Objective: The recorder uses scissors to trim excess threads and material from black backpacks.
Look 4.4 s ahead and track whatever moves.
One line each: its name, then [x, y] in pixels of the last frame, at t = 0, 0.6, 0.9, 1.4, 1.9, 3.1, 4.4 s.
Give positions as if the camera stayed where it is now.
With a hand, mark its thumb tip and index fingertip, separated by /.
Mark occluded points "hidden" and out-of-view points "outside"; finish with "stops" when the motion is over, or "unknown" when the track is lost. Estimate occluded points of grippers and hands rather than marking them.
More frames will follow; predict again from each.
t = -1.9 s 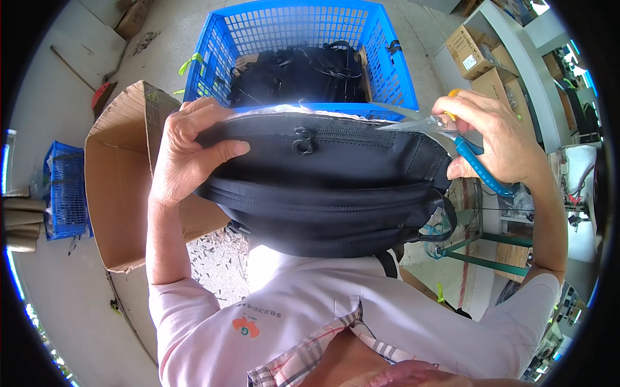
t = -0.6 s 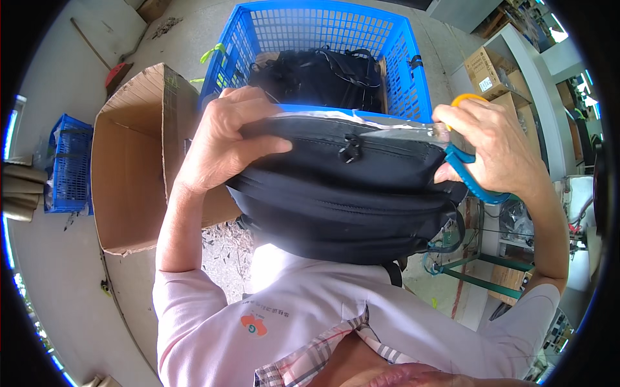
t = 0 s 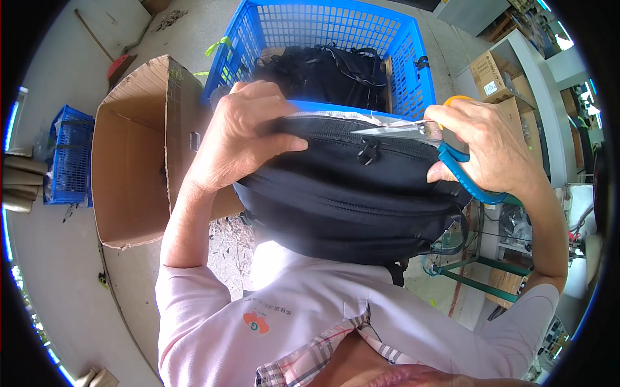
scissors with blue and yellow handles: [436, 137] [429, 142] [423, 139] [407, 141] [399, 140] [365, 144] [336, 149]
black backpack: [349, 192] [337, 195] [339, 195] [322, 192] [315, 193] [304, 198] [296, 202]
left hand: [297, 145]/[294, 115] [301, 150]/[300, 122] [302, 154]/[300, 125] [247, 159]/[241, 109] [224, 160]/[221, 130] [231, 169]/[223, 144] [238, 179]/[227, 157]
right hand: [431, 175]/[446, 131] [426, 181]/[438, 141] [420, 177]/[424, 129] [406, 176]/[415, 138] [403, 186]/[405, 136] [363, 186]/[370, 140] [341, 196]/[346, 147]

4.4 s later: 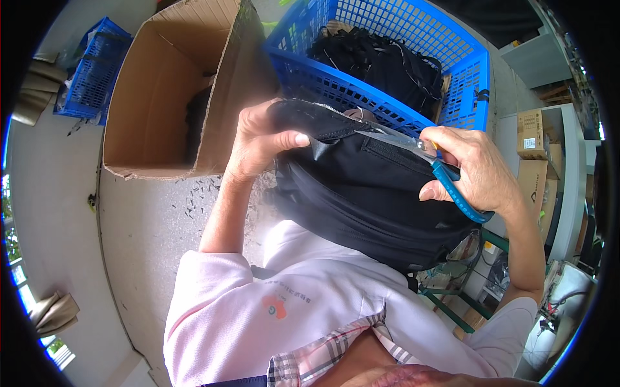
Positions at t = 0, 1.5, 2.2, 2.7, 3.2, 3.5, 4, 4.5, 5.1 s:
scissors with blue and yellow handles: [428, 153] [576, 91] [479, 170] [466, 163] [473, 219] [465, 224] [468, 210] [468, 206] [468, 197]
black backpack: [366, 188] [503, 172] [389, 145] [421, 148] [363, 132] [358, 129] [377, 137] [375, 140] [361, 134]
left hand: [311, 142]/[305, 114] [509, 134]/[501, 27] outside outside outside outside outside outside outside
right hand: [417, 200]/[436, 155] [559, 168]/[544, 125] [453, 188]/[463, 159] [442, 176]/[453, 152] [457, 227]/[460, 206] [445, 242]/[463, 207] [446, 238]/[469, 203] [446, 233]/[470, 204] [445, 220]/[471, 195]

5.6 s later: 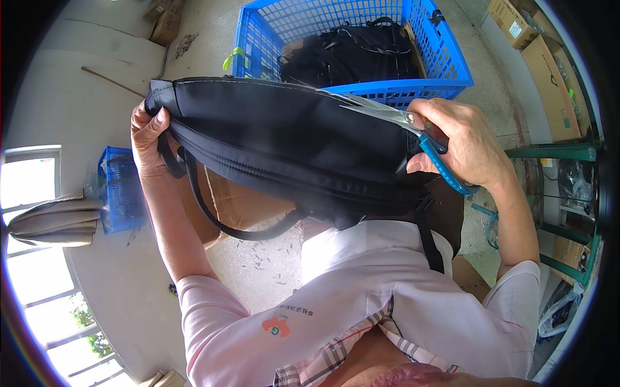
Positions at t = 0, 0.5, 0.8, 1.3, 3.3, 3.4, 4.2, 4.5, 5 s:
scissors with blue and yellow handles: [417, 129] [399, 121] [380, 110] [363, 109] [361, 77] [364, 77] [357, 80] [371, 52] [345, 80]
black backpack: [293, 150] [292, 149] [296, 148] [292, 152] [301, 155] [302, 155] [316, 160] [305, 158] [305, 158]
left hand: [162, 114]/[162, 98] [183, 110]/[183, 92] [194, 111]/[195, 92] [203, 109]/[205, 94] [272, 97]/[264, 83] [272, 97]/[264, 82] [292, 100]/[287, 86] [268, 103]/[263, 86] [260, 105]/[252, 87]
right hand: [406, 167]/[422, 125] [388, 163]/[398, 106] [365, 161]/[370, 92] [354, 154]/[358, 98] [354, 122]/[366, 66] [357, 121]/[368, 66] [354, 119]/[356, 62] [362, 111]/[356, 37] [343, 134]/[343, 71]

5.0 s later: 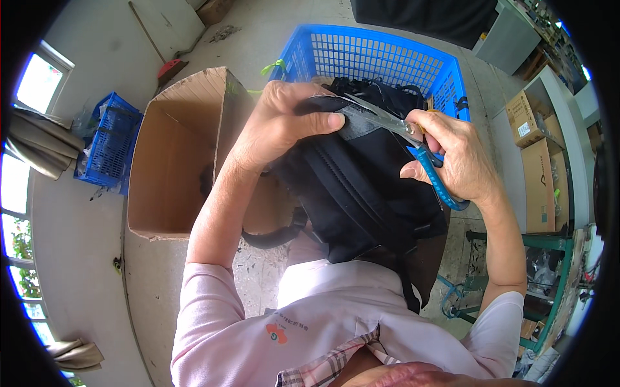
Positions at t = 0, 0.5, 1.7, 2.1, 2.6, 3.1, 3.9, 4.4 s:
scissors with blue and yellow handles: [415, 138] [419, 130] [438, 138] [430, 214] [440, 222] [438, 214] [458, 154] [431, 202]
black backpack: [362, 186] [356, 182] [136, 160] hidden hidden hidden hidden hidden
black backpack: hidden hidden [374, 108] [374, 108] [387, 131] [404, 106] [454, 129] [389, 175]
left hand: [346, 126]/[340, 107] [336, 118]/[330, 107] [82, 142]/[80, 131] [290, 82]/[293, 78] [394, 115]/[387, 117] [366, 72]/[363, 73] [324, 6]/outside [352, 71]/[357, 65]
right hand: [398, 178]/[413, 130] [399, 163]/[414, 122] [421, 149]/[429, 134] [424, 221]/[434, 205] [432, 225]/[442, 211] [434, 218]/[444, 203] [436, 171]/[450, 135] [412, 221]/[432, 189]

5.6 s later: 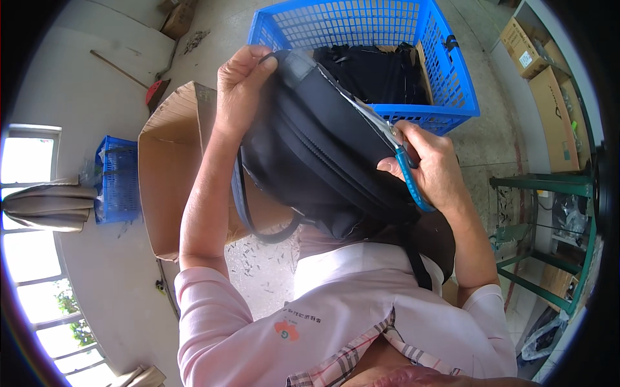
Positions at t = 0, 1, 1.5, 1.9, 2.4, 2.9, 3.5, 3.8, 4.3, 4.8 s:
scissors with blue and yellow handles: [397, 143] [398, 120] [404, 112] [409, 106] [435, 73] [493, 140] [486, 142] [490, 142] [485, 142] [488, 149]
black backpack: [325, 150] [315, 164] [316, 165] [325, 165] [341, 141] [334, 97] [379, 173] [378, 170] [376, 179] [379, 189]
left hand: [273, 62]/[276, 55] [300, 68]/[300, 66] [301, 73]/[300, 65] [315, 73]/[313, 67] [265, 71]/[242, 47] [248, 64]/[249, 63] [363, 117]/[366, 101] [366, 119]/[369, 100] [374, 128]/[374, 107] [386, 146]/[388, 124]
right hand: [378, 166]/[398, 140] [377, 151]/[400, 106] [384, 144]/[408, 112] [390, 140]/[412, 105] [408, 105]/[404, 68] [458, 155]/[461, 119] [467, 180]/[485, 122] [471, 179]/[488, 129] [472, 177]/[489, 133] [476, 193]/[494, 147]

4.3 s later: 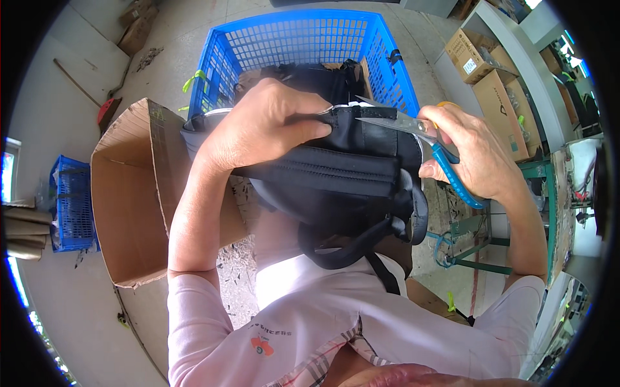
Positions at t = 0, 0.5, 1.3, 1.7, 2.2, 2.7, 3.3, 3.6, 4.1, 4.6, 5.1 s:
scissors with blue and yellow handles: [429, 136] [432, 142] [436, 148] [419, 141] [450, 154] [389, 230] [450, 143] [437, 149] [414, 146] [411, 146] [404, 139]
black backpack: [329, 176] [333, 185] [335, 191] [329, 186] [333, 183] [324, 154] [327, 170] [318, 168] [308, 165] [304, 166] [301, 165]
left hand: [324, 132]/[323, 114] [336, 148]/[337, 127] [342, 154]/[340, 132] [331, 151]/[330, 108] [247, 128]/[241, 110] [246, 126]/[241, 110] [222, 161]/[224, 128] [228, 151]/[226, 126] [229, 146]/[225, 126] [230, 148]/[227, 125] [232, 156]/[230, 133]
right hand: [420, 169]/[432, 128] [425, 182]/[438, 140] [429, 179]/[440, 140] [401, 174]/[396, 126] [430, 181]/[430, 140] [395, 212]/[382, 194] [448, 186]/[447, 124] [438, 182]/[442, 137] [411, 184]/[417, 140] [411, 183]/[415, 137] [407, 174]/[409, 127]

